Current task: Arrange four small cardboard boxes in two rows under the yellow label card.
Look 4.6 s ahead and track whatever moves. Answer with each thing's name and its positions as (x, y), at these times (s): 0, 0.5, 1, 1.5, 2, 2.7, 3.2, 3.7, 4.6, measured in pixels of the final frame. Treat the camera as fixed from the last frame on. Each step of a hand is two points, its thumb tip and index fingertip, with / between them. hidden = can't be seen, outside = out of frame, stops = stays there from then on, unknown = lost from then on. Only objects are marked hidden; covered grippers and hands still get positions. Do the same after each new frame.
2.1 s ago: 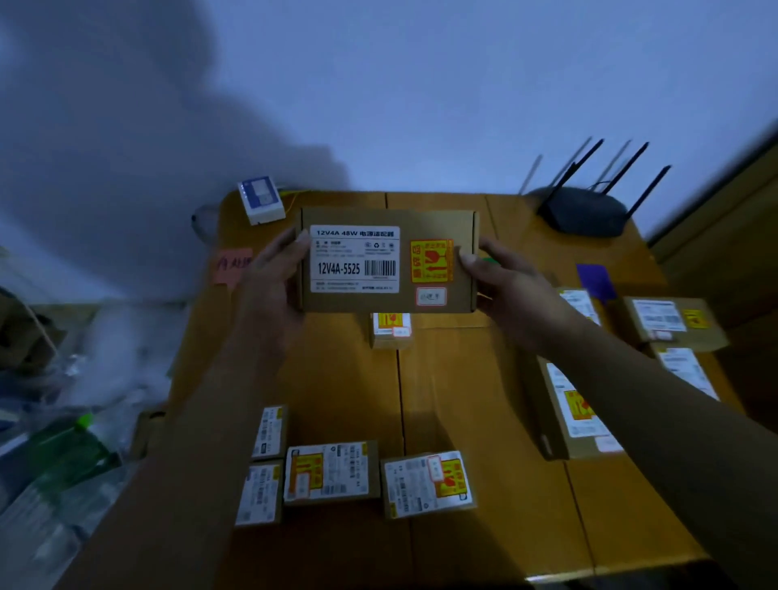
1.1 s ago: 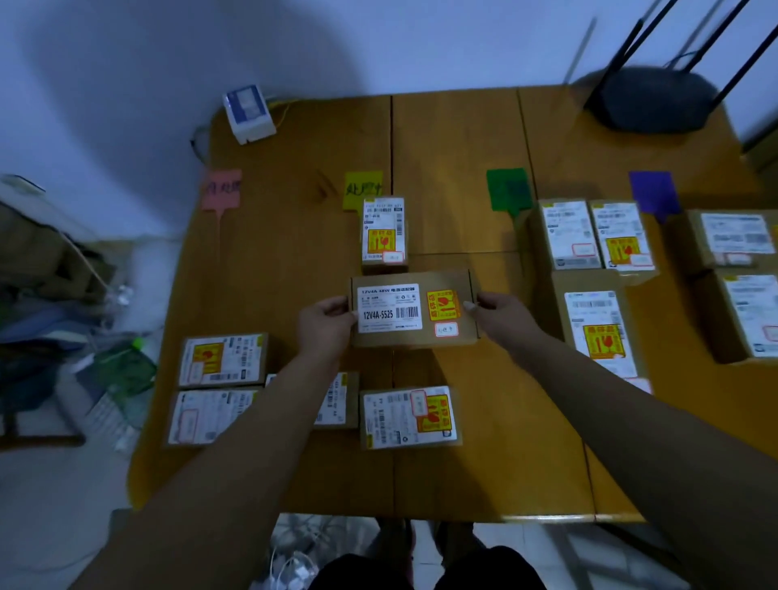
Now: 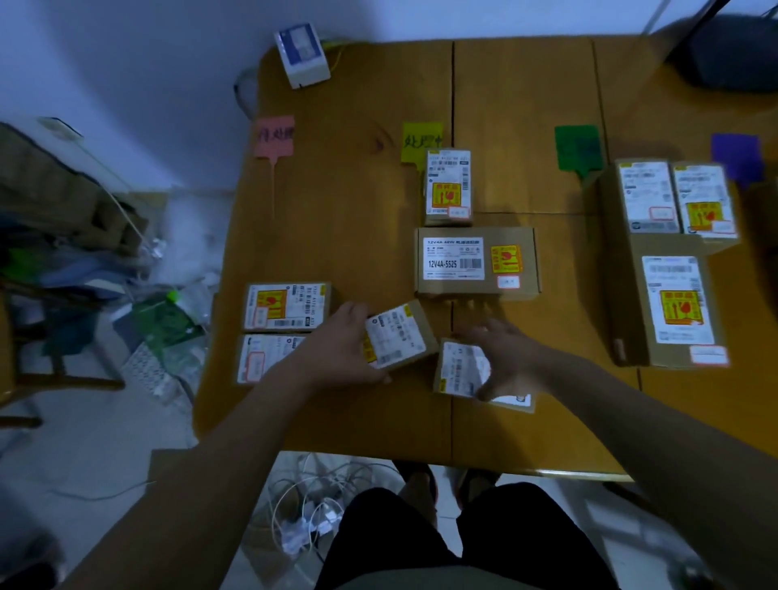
small cardboard box with yellow fragile sticker: (389, 338) (363, 270) (380, 198) (382, 198) (386, 216) (437, 183) (399, 219) (279, 231) (191, 239)
small cardboard box with yellow fragile sticker: (484, 375) (493, 349) (469, 201) (471, 201) (468, 220) (523, 170) (505, 181) (496, 175) (495, 178)
small cardboard box with yellow fragile sticker: (286, 307) (286, 307) (286, 307) (286, 307) (286, 307) (286, 307) (286, 307) (286, 307) (280, 286)
left hand: (392, 379)/(374, 312) (359, 270)/(369, 270) (375, 198)/(366, 181) (344, 177)/(372, 184) (360, 213)/(367, 200) (428, 178)/(408, 168) (382, 218)/(371, 202) (253, 238)/(255, 226) (160, 248)/(176, 240)
right hand: (475, 405)/(458, 327) (470, 364)/(479, 313) (491, 210)/(474, 178) (495, 203)/(476, 186) (498, 211)/(489, 199) (548, 162)/(541, 156) (518, 177)/(516, 181) (472, 181)/(491, 162) (299, 300)/(306, 254)

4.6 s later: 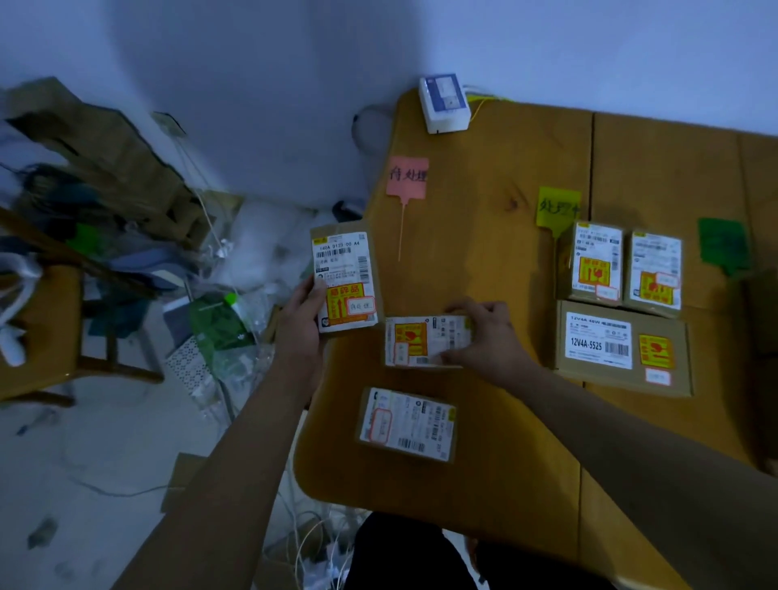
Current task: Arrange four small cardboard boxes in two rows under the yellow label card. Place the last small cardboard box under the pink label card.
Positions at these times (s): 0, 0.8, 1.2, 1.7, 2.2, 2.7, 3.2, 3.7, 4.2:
small cardboard box with yellow fragile sticker: (345, 277) (425, 135) (438, 158) (440, 214) (427, 236) (431, 223) stops
small cardboard box with yellow fragile sticker: (427, 342) (537, 189) (551, 192) (523, 226) (477, 249) (480, 233) (486, 231) stops
small cardboard box with white shipping label: (408, 425) (408, 425) (408, 425) (408, 425) (408, 425) (408, 425) (408, 425) (421, 425) (486, 310)
left hand: (324, 286)/(332, 277) (380, 129)/(406, 127) (402, 160)/(419, 149) (417, 215)/(424, 203) (421, 241)/(424, 233) (419, 231)/(395, 208) (458, 291)/(454, 263) (420, 454)/(420, 380) (465, 331)/(440, 280)
right hand: (440, 358)/(449, 310) (549, 164)/(558, 101) (565, 162)/(582, 113) (543, 194)/(556, 204) (488, 246)/(490, 239) (487, 236)/(506, 225) (492, 281)/(495, 267) (464, 387)/(465, 363) (497, 320)/(498, 292)

